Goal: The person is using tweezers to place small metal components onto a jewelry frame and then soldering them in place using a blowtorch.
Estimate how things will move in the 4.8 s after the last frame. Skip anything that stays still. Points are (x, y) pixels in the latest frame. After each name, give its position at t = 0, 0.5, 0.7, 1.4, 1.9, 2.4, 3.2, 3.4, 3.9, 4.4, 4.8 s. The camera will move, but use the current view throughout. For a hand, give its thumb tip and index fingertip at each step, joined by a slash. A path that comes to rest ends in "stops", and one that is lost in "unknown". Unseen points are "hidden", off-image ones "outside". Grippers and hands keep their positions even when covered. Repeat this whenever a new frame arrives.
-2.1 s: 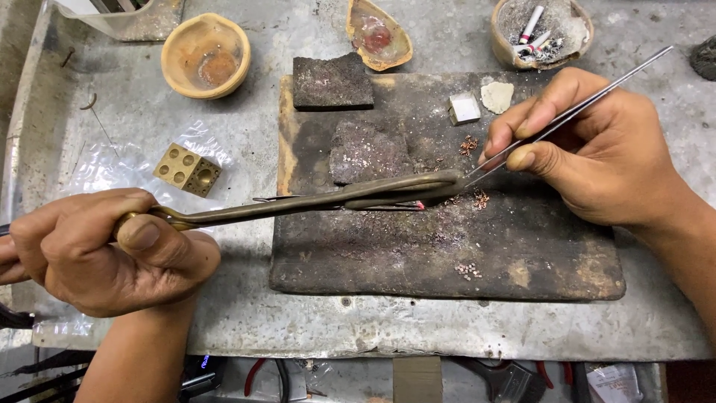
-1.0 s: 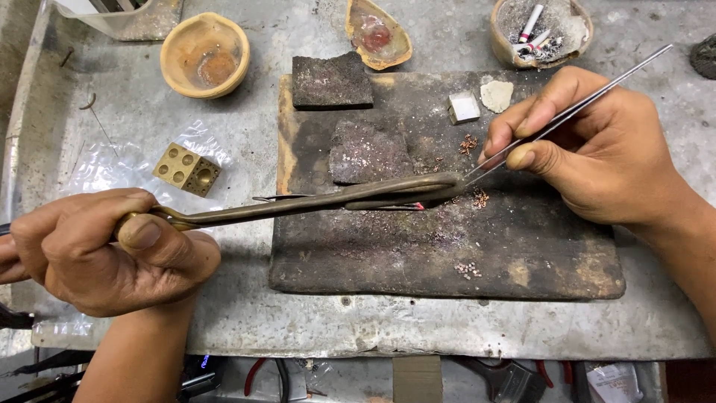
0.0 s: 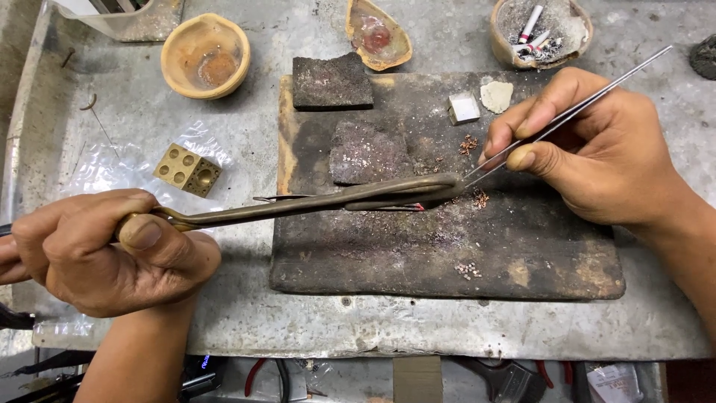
brass blowtorch: (263, 210) (263, 211) (263, 210) (263, 211) (257, 207) (253, 193) (267, 196) (280, 221) (275, 218) stops
long silver tweezers: (557, 121) (557, 121) (557, 122) (557, 122) (556, 122) (556, 122) (574, 157) stops
left hand: (133, 215)/(131, 204) (135, 217)/(132, 205) (134, 216)/(131, 205) (136, 217)/(131, 204) (125, 215)/(128, 207) (117, 207)/(133, 194) (158, 184)/(158, 183) (179, 193)/(179, 207) (161, 214)/(156, 197) (165, 217)/(156, 200) (154, 220)/(135, 207)
right hand: (513, 158)/(530, 134) (513, 157)/(530, 133) (512, 158)/(532, 134) (512, 157)/(528, 133) (512, 157)/(528, 134) (513, 160)/(530, 133) (539, 190)/(552, 160) (536, 195)/(549, 168) (529, 192)/(543, 168) stops

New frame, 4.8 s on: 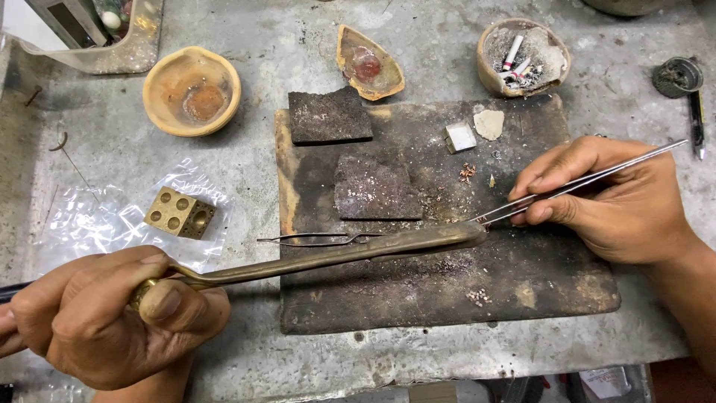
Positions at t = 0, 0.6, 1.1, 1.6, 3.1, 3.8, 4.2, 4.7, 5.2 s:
brass blowtorch: (280, 266) (280, 268) (274, 260) (262, 249) outside (15, 224) stops
long silver tweezers: (568, 187) (571, 187) (572, 187) (570, 188) (524, 144) (536, 165) (539, 172) (568, 154) (554, 143)
left hand: (156, 282)/(131, 267) (156, 282)/(131, 267) (144, 280)/(135, 255) (136, 265)/(134, 247) outside (321, 245)/(298, 228) (324, 251)/(313, 232) (323, 242)/(319, 235) (322, 244)/(320, 235)
right hand: (527, 219)/(540, 194) (527, 220)/(541, 194) (526, 219)/(541, 195) (526, 218)/(540, 195) (534, 144)/(541, 127) (521, 178)/(525, 167) (519, 188)/(522, 175) (532, 173)/(538, 164) (531, 154)/(534, 144)

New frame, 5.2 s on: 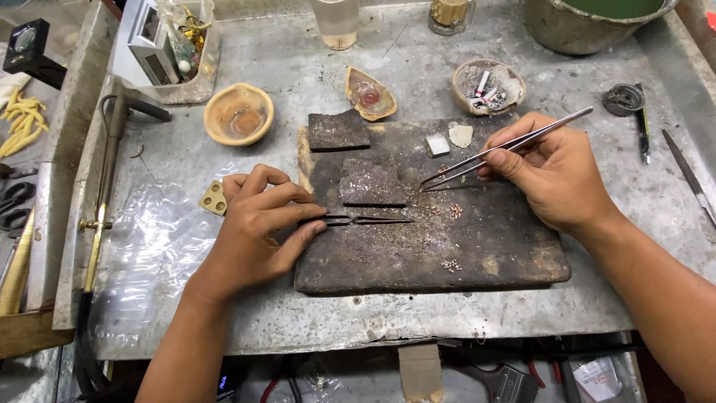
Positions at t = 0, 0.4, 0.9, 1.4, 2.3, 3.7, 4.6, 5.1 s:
long silver tweezers: (507, 148) (517, 144) (517, 175) (522, 188) (503, 182) (507, 166) (500, 170) (501, 169)
right hand: (490, 157)/(493, 149) (500, 153)/(504, 145) (500, 195)/(501, 185) (507, 207)/(506, 200) (481, 200)/(486, 190) (486, 180)/(493, 172) (480, 183)/(489, 174) (480, 184)/(490, 175)

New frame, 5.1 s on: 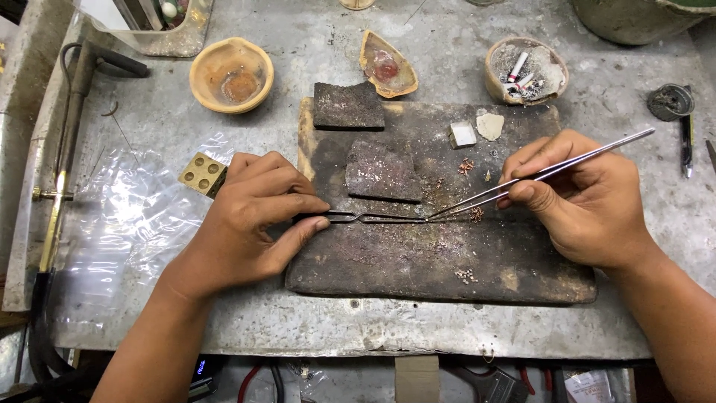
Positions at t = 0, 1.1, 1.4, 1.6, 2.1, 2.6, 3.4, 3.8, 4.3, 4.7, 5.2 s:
brass blowtorch: (59, 179) (59, 179) (49, 172) (40, 137) outside (98, 69) (223, 156) (236, 155) (244, 158) (229, 152) (225, 149)
long silver tweezers: (541, 175) (570, 125) (613, 121) outside (623, 181) outside (551, 273) (531, 272) (547, 264) outside (587, 151)
red lighter: hidden hidden (610, 182) (610, 182) (605, 171) (668, 195) (508, 214) (484, 209) (495, 196) (610, 206) (632, 216)
left hand: (330, 219)/(326, 215) (68, 155)/(75, 184) (48, 219)/(44, 215) (31, 198)/(14, 203) outside outside (83, 158)/(108, 189) (93, 158)/(122, 191) (113, 163)/(137, 193) (93, 161)/(125, 195) (100, 157)/(128, 188)
right hand: (514, 189)/(526, 179) (610, 110)/(581, 112) (707, 103)/(634, 100) outside (594, 181)/(597, 159) (656, 191)/(640, 176) (510, 227)/(473, 193) (488, 210)/(467, 158) (496, 215)/(487, 174) (599, 218)/(628, 183) (566, 177)/(584, 142)

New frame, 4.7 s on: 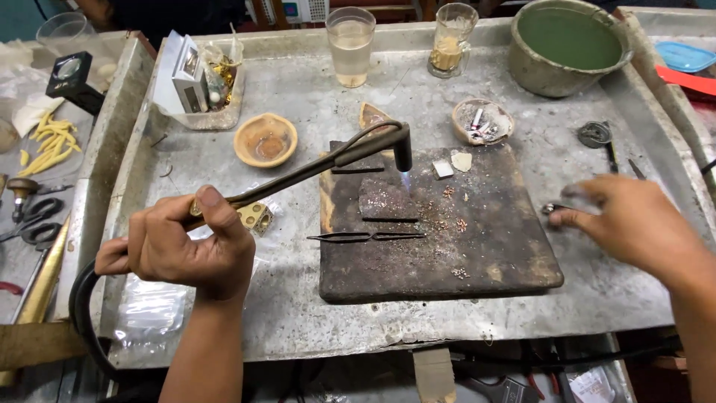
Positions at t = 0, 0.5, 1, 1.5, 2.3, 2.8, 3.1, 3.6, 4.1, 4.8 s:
brass blowtorch: (274, 186) (270, 184) (268, 183) (266, 183) (299, 205) (301, 205) (290, 201) (281, 200) (299, 210) (302, 207)
long silver tweezers: (635, 170) (520, 167) (505, 196) (505, 198) (478, 161) (477, 158) (472, 161) stops
red lighter: (556, 210) (567, 213) (583, 215) (583, 215) (583, 215) hidden hidden hidden hidden hidden
left hand: (196, 193)/(207, 218) (192, 193)/(204, 216) (197, 187)/(202, 208) (191, 187)/(196, 209) (228, 204)/(228, 222) (231, 205)/(231, 221) (216, 201)/(221, 221) (205, 205)/(213, 222) (225, 210)/(228, 227) (233, 205)/(228, 222)
right hand: (549, 220)/(567, 192) (509, 185)/(518, 162) (492, 211)/(498, 199) (489, 214)/(496, 202) (466, 174)/(470, 162) (468, 171)/(471, 159) (463, 173)/(466, 161) (458, 177)/(463, 162) (465, 171)/(465, 161) (466, 170)/(465, 163)

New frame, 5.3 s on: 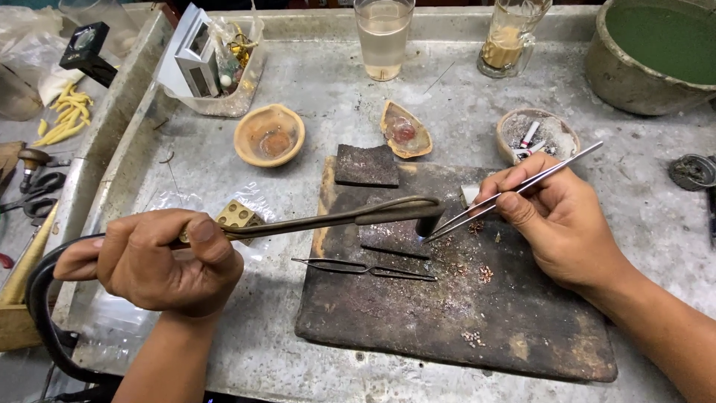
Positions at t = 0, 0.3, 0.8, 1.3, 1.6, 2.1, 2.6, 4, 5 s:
left hand: (188, 218)/(194, 232) (182, 217)/(189, 231) (179, 219)/(187, 231) (179, 226)/(178, 238) (184, 228)/(179, 239) (181, 229)/(180, 241) (178, 228)/(177, 237) (183, 228)/(178, 230) (179, 228)/(177, 231)

